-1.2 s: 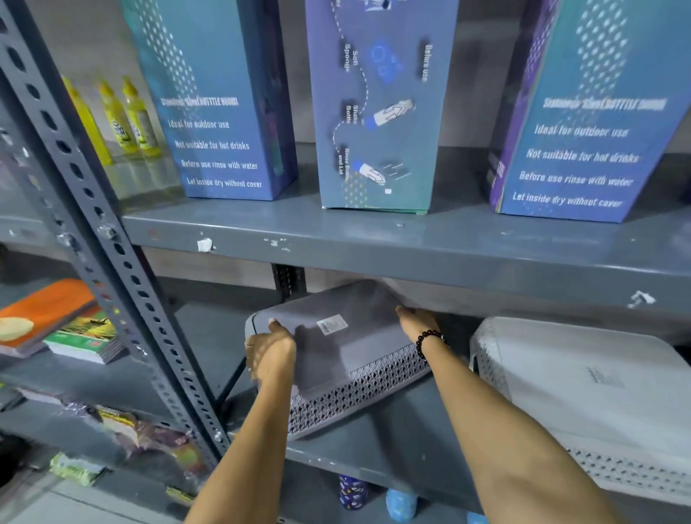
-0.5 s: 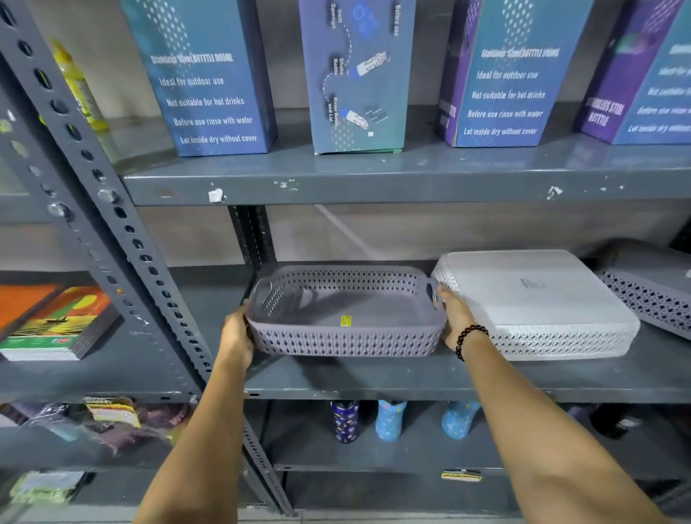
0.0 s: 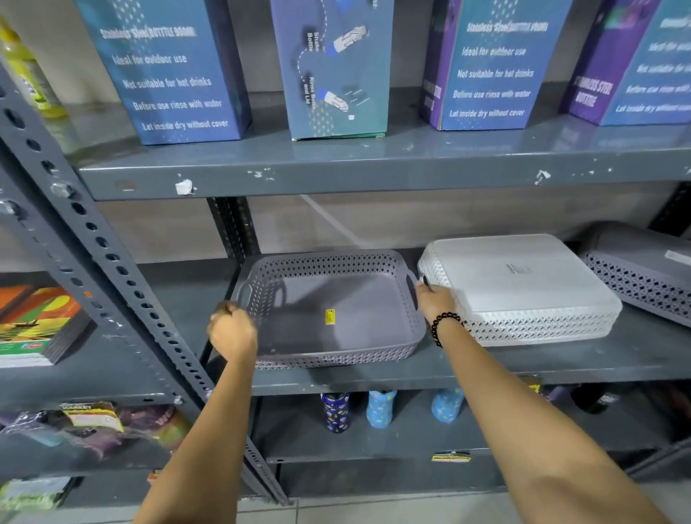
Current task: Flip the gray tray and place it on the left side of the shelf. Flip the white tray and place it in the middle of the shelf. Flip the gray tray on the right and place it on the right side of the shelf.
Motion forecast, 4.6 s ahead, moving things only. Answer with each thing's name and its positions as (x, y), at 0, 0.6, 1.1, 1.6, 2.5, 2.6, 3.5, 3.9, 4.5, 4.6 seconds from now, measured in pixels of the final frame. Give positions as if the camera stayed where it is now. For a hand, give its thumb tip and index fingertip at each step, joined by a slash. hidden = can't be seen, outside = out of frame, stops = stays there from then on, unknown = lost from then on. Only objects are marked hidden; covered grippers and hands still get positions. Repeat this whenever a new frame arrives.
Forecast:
gray perforated plastic tray: (329, 309) (269, 314) stops
white perforated plastic tray: (518, 287) (519, 289) (520, 260) (518, 293) (497, 301) stops
gray perforated plastic tray: (645, 270) (645, 270) (645, 270) (645, 270) (649, 280) (646, 281) (668, 248) (663, 286) (665, 296) (659, 295)
left hand: (228, 310)/(237, 313) (463, 258)/(447, 263) (448, 237)/(437, 247) (433, 296)/(446, 302) (622, 236)/(590, 235) (648, 227)/(610, 226) (611, 216)/(625, 235) (622, 263)/(609, 273) (624, 295)/(604, 286) (629, 283)/(598, 275)
right hand: (417, 280)/(408, 298) (575, 265)/(581, 268) (604, 232)/(586, 249) (602, 277)/(584, 282) outside outside outside outside outside outside

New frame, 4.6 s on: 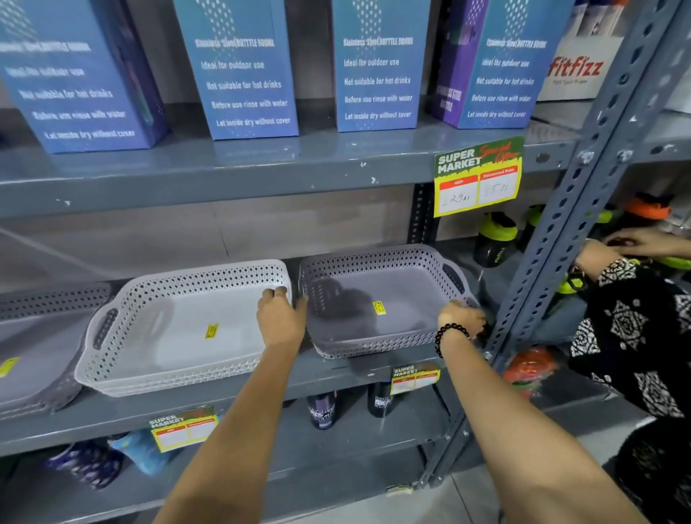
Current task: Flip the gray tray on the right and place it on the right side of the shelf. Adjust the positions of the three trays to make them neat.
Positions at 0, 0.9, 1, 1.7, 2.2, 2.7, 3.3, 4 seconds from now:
white perforated plastic tray: (189, 327) (200, 327) (200, 326) (197, 327) (199, 333) stops
left hand: (299, 297)/(282, 291) (103, 308)/(102, 302) (104, 309)/(106, 302) (92, 326)/(106, 298) (82, 339)/(101, 303) (84, 340)/(102, 303) (88, 336)/(102, 304) (99, 327)/(101, 305)
right hand: (454, 304)/(476, 317) (279, 295)/(303, 281) (281, 299)/(297, 280) (296, 309)/(294, 275) (296, 314)/(296, 282) stops

